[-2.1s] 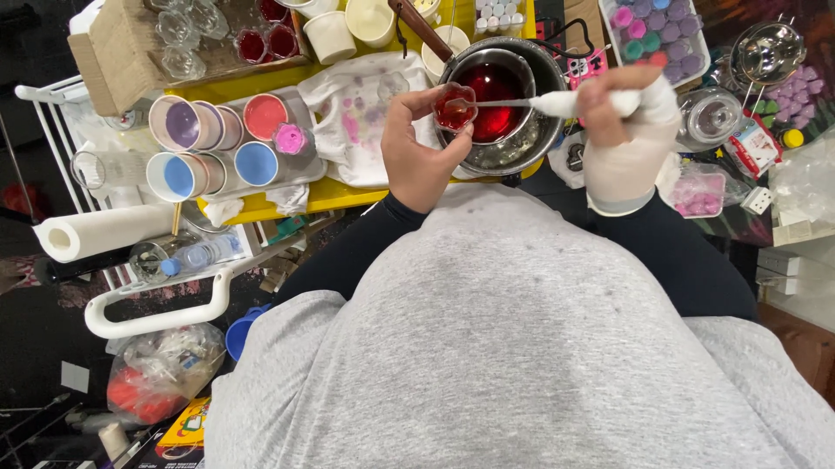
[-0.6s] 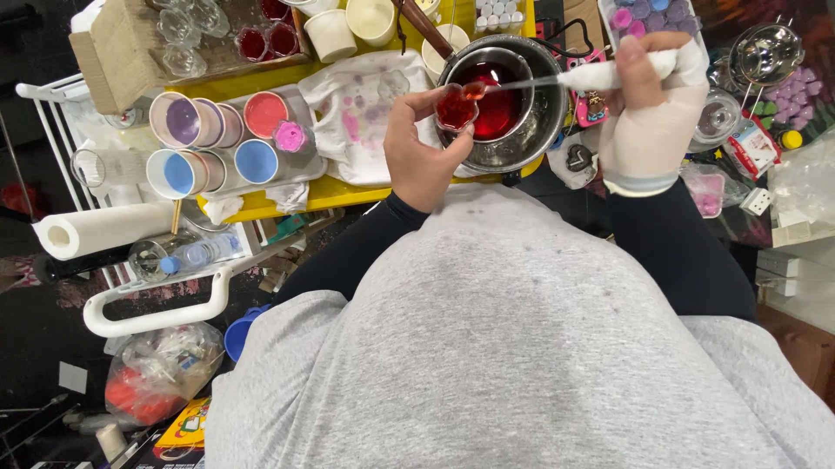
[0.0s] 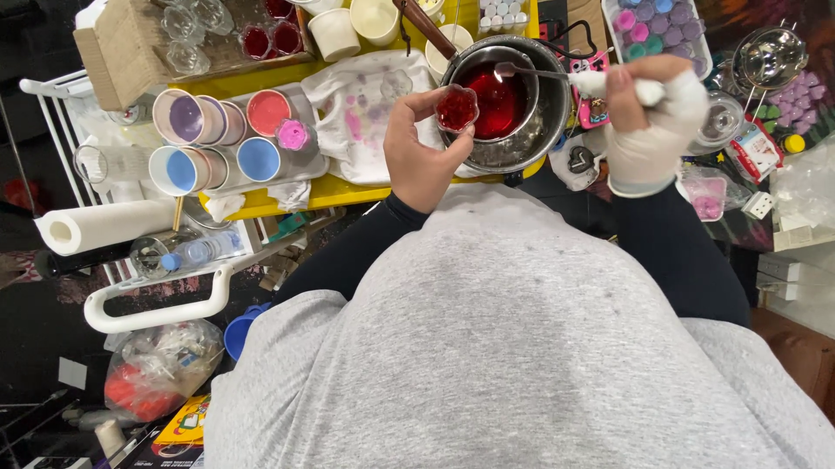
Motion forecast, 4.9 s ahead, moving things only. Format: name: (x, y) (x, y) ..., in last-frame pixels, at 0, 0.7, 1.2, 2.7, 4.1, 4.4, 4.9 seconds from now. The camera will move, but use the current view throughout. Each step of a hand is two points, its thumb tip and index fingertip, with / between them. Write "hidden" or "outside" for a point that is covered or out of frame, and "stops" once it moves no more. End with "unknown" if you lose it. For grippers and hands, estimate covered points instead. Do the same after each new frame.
metal spoon with white wrapped handle: (578, 81) (558, 83) (548, 108) (551, 106) (570, 85) (543, 120) (545, 95)
right hand: (619, 67)/(621, 75) (606, 56)/(611, 59) (591, 99)/(595, 108) (606, 94)/(608, 102) (635, 60)/(634, 69) (572, 124)/(589, 128) (574, 74)/(579, 78)

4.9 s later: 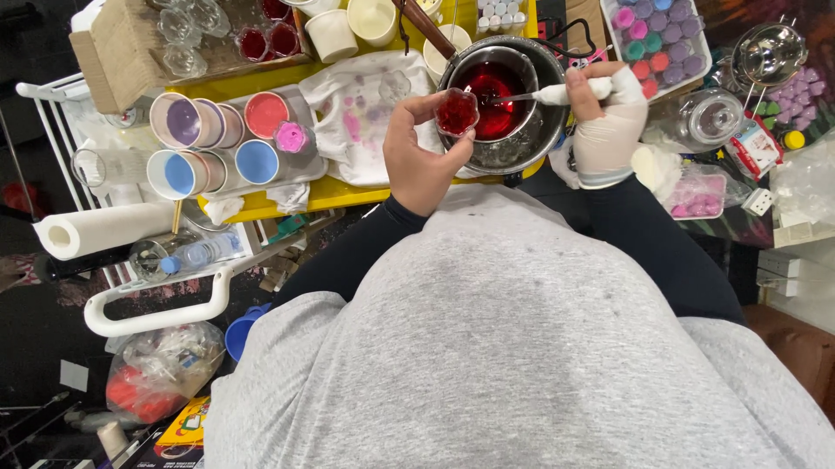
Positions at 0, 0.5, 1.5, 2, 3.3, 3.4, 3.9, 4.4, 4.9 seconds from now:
metal spoon with white wrapped handle: (544, 95) (569, 77) (560, 81) (558, 80) (544, 91) (547, 89) (571, 87) (576, 97) (544, 92)
right hand: (573, 75)/(578, 79) (628, 53)/(630, 57) (595, 64)/(598, 67) (609, 53)/(613, 59) (576, 67)/(581, 72) (585, 64)/(588, 71) (633, 61)/(634, 73) (626, 98)/(637, 106) (577, 70)/(581, 74)

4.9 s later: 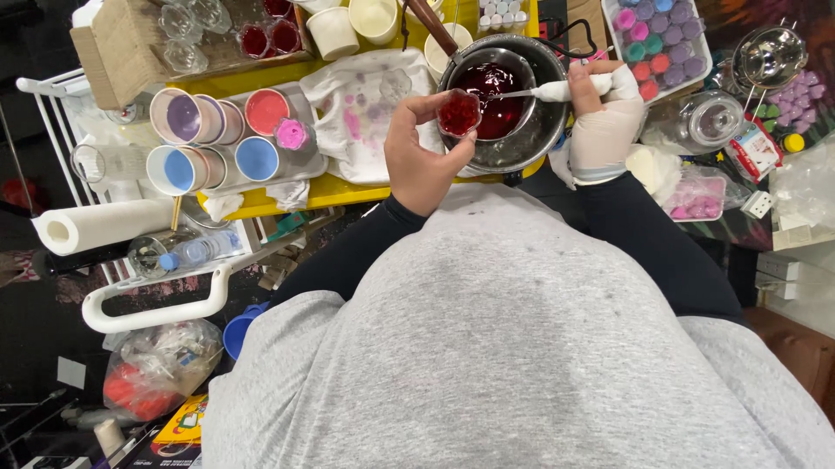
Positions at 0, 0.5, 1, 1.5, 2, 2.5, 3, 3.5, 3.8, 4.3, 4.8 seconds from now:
metal spoon with white wrapped handle: (544, 91) (574, 72) (545, 125) (561, 110) (562, 106) (557, 112) (573, 105) (550, 81) (545, 92) (576, 77) (544, 124)
right hand: (577, 69)/(581, 73) (639, 47)/(641, 54) (577, 138)/(598, 137) (607, 116)/(619, 115) (612, 108)/(623, 107) (600, 128)/(617, 121) (633, 117)/(639, 112) (578, 68)/(585, 73) (584, 67)/(585, 71) (641, 53)/(644, 55) (579, 132)/(597, 129)

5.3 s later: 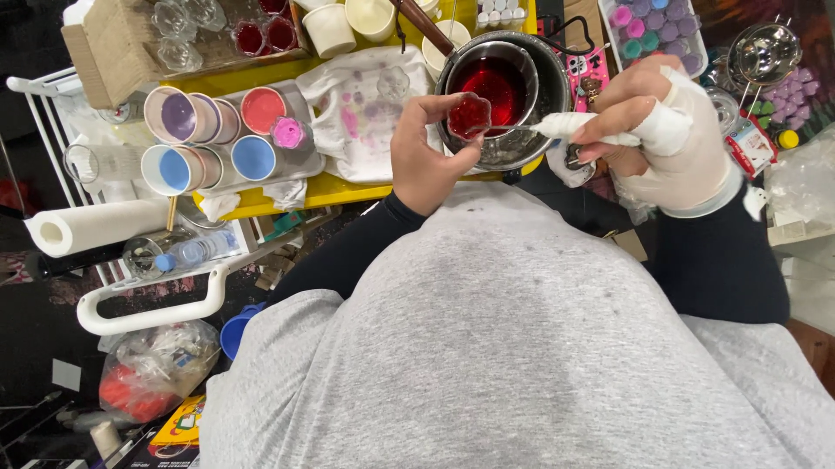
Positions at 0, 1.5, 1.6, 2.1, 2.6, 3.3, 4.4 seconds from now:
small flower-shaped glass cup: (468, 117) (480, 127) (479, 127) (476, 126) (475, 127) (474, 126) (444, 113)
metal spoon with white wrapped handle: (555, 126) (551, 108) (545, 108) (547, 124) (545, 127) (577, 104) (545, 89)
left hand: (478, 137)/(455, 97) (483, 149)/(465, 108) (482, 148)/(465, 107) (480, 149)/(462, 107) (480, 150)/(462, 108) (482, 148)/(460, 106) (457, 132)/(429, 96)
right hand: (581, 141)/(584, 138) (621, 107)/(600, 107) (607, 111)/(589, 107) (595, 141)/(589, 144) (603, 156)/(588, 153) (611, 130)/(628, 111) (588, 62)/(589, 66)

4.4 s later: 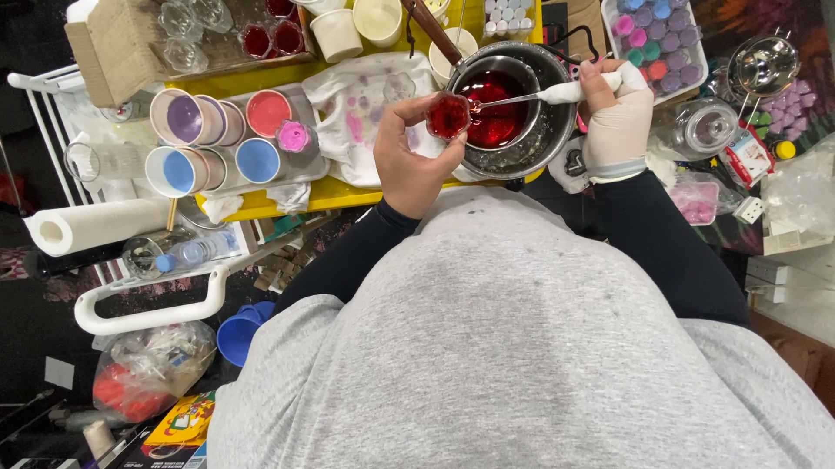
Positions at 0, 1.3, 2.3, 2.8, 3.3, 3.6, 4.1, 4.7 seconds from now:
metal spoon with white wrapped handle: (547, 94) (545, 92) (540, 115) (550, 89) (555, 88) (560, 99) (573, 88) (541, 89)
right hand: (590, 67)/(589, 72) (569, 80)/(576, 82) (579, 114)/(591, 120) (580, 76)/(588, 77) (606, 66)/(606, 72) (623, 79)/(618, 92) (620, 82)/(622, 84) (587, 68)/(590, 74)

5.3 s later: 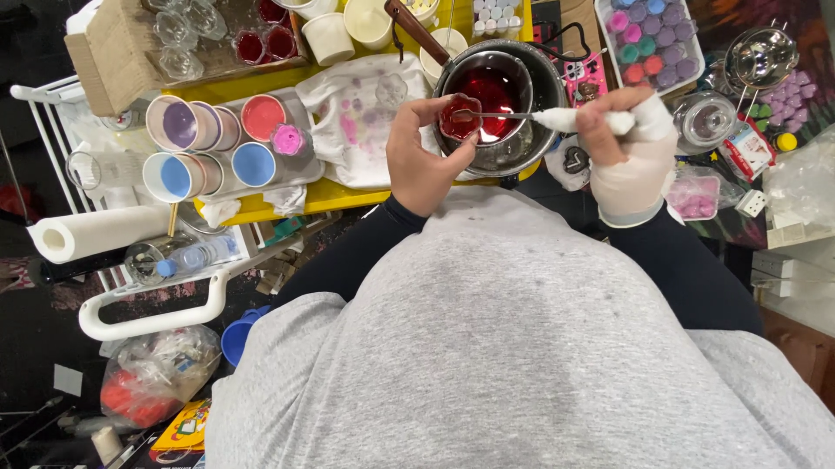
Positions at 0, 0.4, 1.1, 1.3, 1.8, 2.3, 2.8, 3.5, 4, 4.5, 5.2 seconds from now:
metal spoon with white wrapped handle: (541, 117) (569, 86) (555, 87) (568, 82) (563, 112) (544, 86) (563, 81) (553, 120) (545, 85) (558, 78) (555, 122)
right hand: (585, 113)/(594, 119) (608, 82)/(612, 82) (607, 65)/(608, 67) (630, 59)/(631, 67) (611, 119)/(623, 122) (570, 73)/(577, 81) (616, 56)/(615, 63) (597, 125)/(606, 122) (569, 72)/(575, 71) (612, 58)/(613, 62) (589, 134)/(611, 131)

